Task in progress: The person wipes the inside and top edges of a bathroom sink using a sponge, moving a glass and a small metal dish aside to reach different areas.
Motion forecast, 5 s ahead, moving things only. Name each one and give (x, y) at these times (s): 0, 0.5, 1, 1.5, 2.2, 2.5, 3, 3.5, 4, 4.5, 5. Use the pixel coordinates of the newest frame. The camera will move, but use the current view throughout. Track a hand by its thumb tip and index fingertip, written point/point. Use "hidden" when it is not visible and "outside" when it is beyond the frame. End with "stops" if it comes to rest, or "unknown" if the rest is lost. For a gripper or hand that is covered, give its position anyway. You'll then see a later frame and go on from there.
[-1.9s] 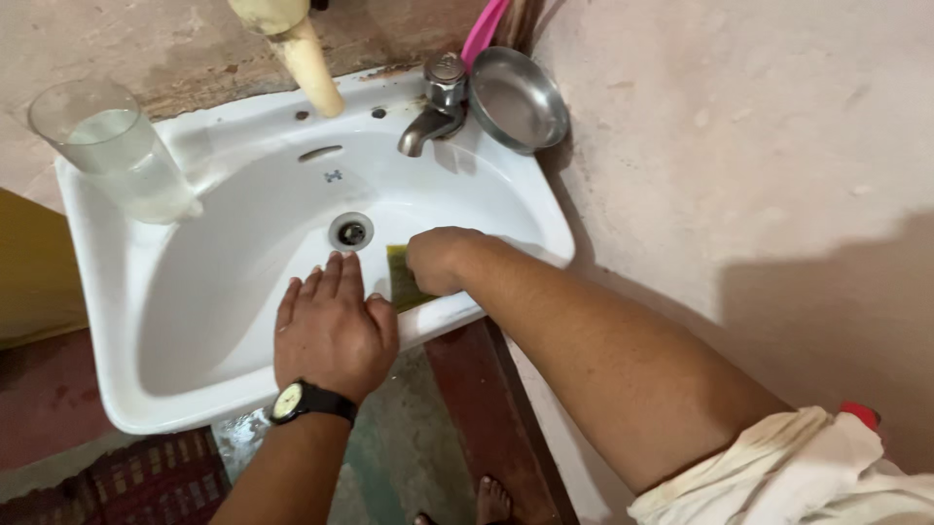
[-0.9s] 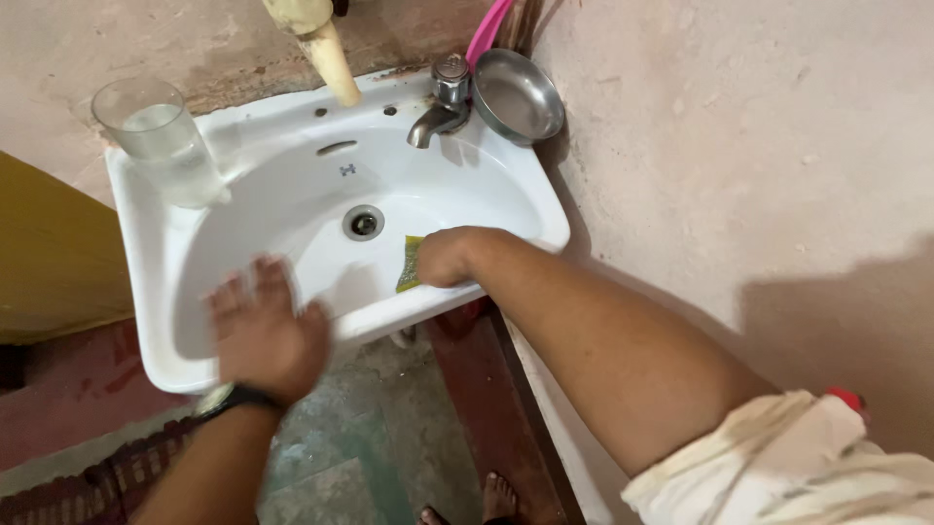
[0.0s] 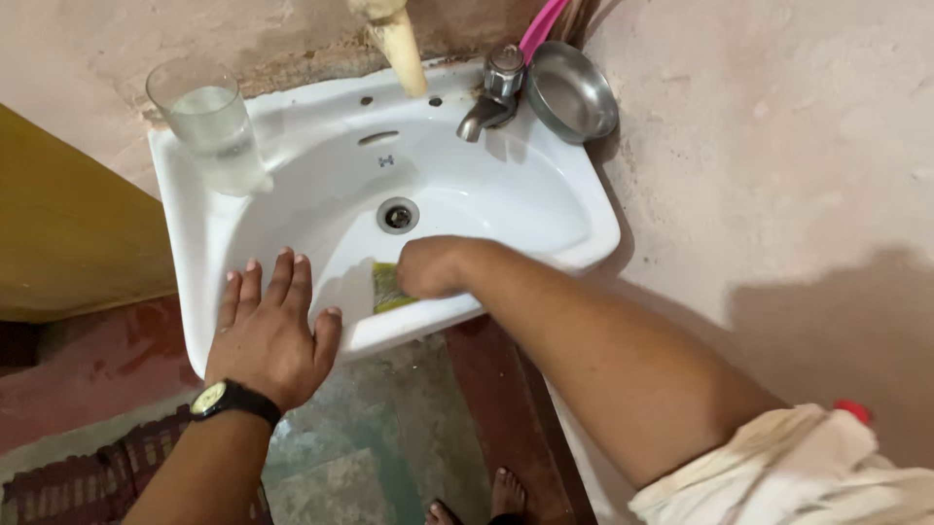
yellow-green scrub sponge: (394, 286) (420, 266) (385, 287) (399, 265) (405, 281) (393, 274) (396, 287) (370, 273) (371, 288) (325, 268) (339, 272)
left hand: (326, 312)/(295, 256) (333, 316)/(298, 260) (328, 312)/(293, 256) (332, 312)/(296, 256) (327, 314)/(293, 258) (332, 316)/(294, 256) (324, 314)/(293, 256) (313, 307)/(278, 252) (297, 301)/(253, 252) (291, 300)/(231, 253) (301, 305)/(242, 254)
right hand: (413, 288)/(409, 295) (437, 280)/(417, 269) (398, 288)/(400, 295) (422, 275)/(397, 269) (419, 286)/(421, 293) (412, 286)/(394, 275) (422, 293)/(401, 297) (393, 286)/(370, 277) (399, 297)/(375, 294) (338, 304)/(325, 291) (345, 289)/(344, 282)

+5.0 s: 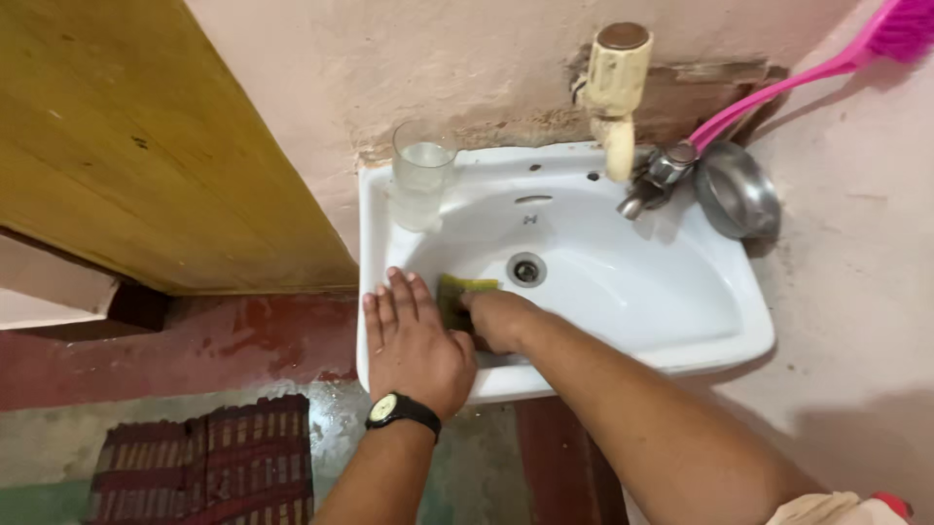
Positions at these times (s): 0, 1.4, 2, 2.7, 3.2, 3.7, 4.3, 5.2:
yellow-green scrub sponge: (463, 302) (450, 260) (464, 240) (472, 237) (476, 230) (449, 252) (448, 247) (467, 237)
left hand: (450, 333)/(405, 276) (457, 332)/(419, 271) (458, 335)/(428, 272) stops
right hand: (468, 320)/(462, 312) (452, 300)/(455, 250) (461, 279)/(473, 224) (467, 272)/(480, 221) (467, 269)/(480, 218) (457, 293)/(452, 239) (456, 292)/(454, 233) (466, 277)/(474, 224)

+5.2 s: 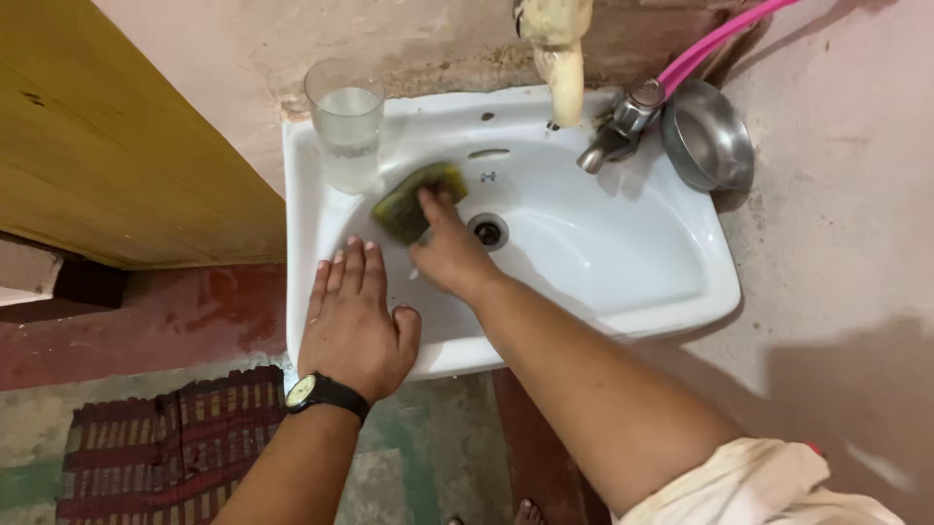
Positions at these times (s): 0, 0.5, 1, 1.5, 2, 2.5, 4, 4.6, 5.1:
yellow-green scrub sponge: (417, 201) (413, 213) (408, 219) (413, 223) (441, 248) (470, 275) (507, 253) (530, 239) (484, 211)
left hand: (397, 309)/(365, 242) (395, 307)/(364, 243) (396, 307)/(364, 241) (393, 306)/(362, 245) (403, 297)/(367, 245) (407, 301)/(378, 243) (463, 300)/(430, 243) (460, 311)/(425, 247) (462, 300)/(425, 240)
right hand: (417, 246)/(426, 186) (414, 248)/(429, 196) (414, 252)/(422, 201) (420, 254)/(422, 207) (402, 319)/(378, 308) (478, 289)/(478, 282) (536, 275)/(492, 262) (539, 275)/(512, 245) (494, 243)/(465, 214)

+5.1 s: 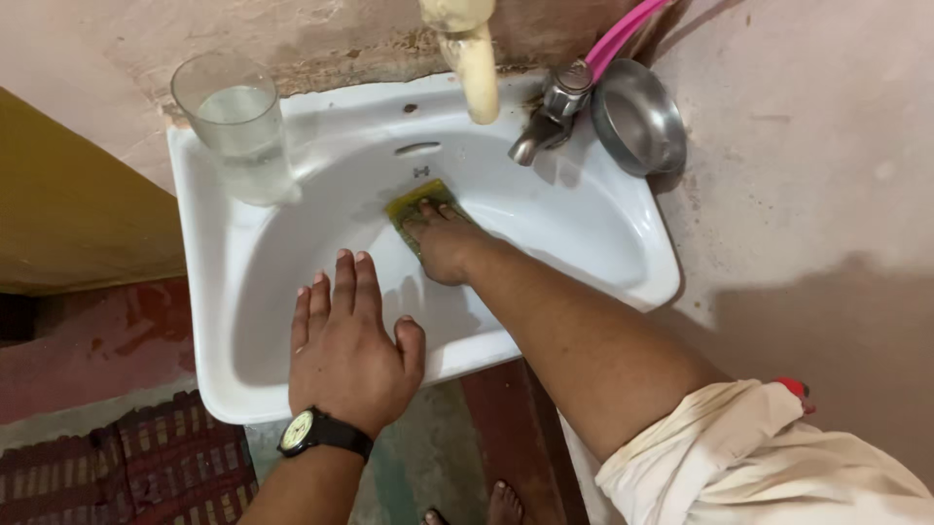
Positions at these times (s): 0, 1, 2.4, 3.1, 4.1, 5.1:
yellow-green scrub sponge: (426, 217) (417, 227) (438, 319) hidden (485, 324) (361, 371)
left hand: (399, 320)/(354, 259) (396, 323)/(355, 261) (393, 323)/(366, 264) (386, 317)/(365, 263) (383, 317)/(363, 263) (285, 353)/(235, 302)
right hand: (438, 250)/(407, 222) (434, 265)/(396, 237) (459, 323)/(470, 326) (432, 340)/(445, 344) (497, 337)/(499, 322) (371, 398)/(374, 343)

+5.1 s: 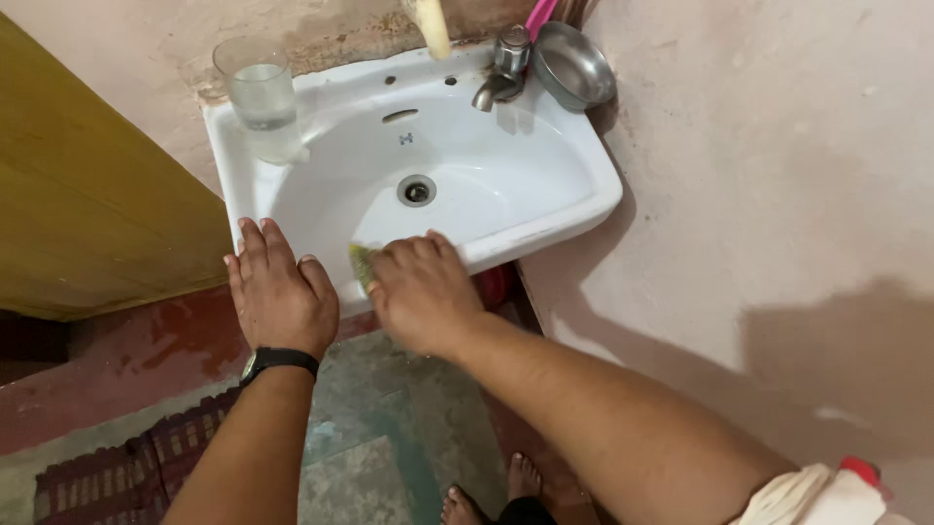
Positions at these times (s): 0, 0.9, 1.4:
yellow-green scrub sponge: (366, 267) (244, 251) (240, 199)
left hand: (306, 259)/(265, 223) (194, 266)/(206, 234) (200, 257)/(209, 231)
right hand: (376, 282)/(376, 250) (237, 294)/(231, 234) (219, 240)/(218, 187)

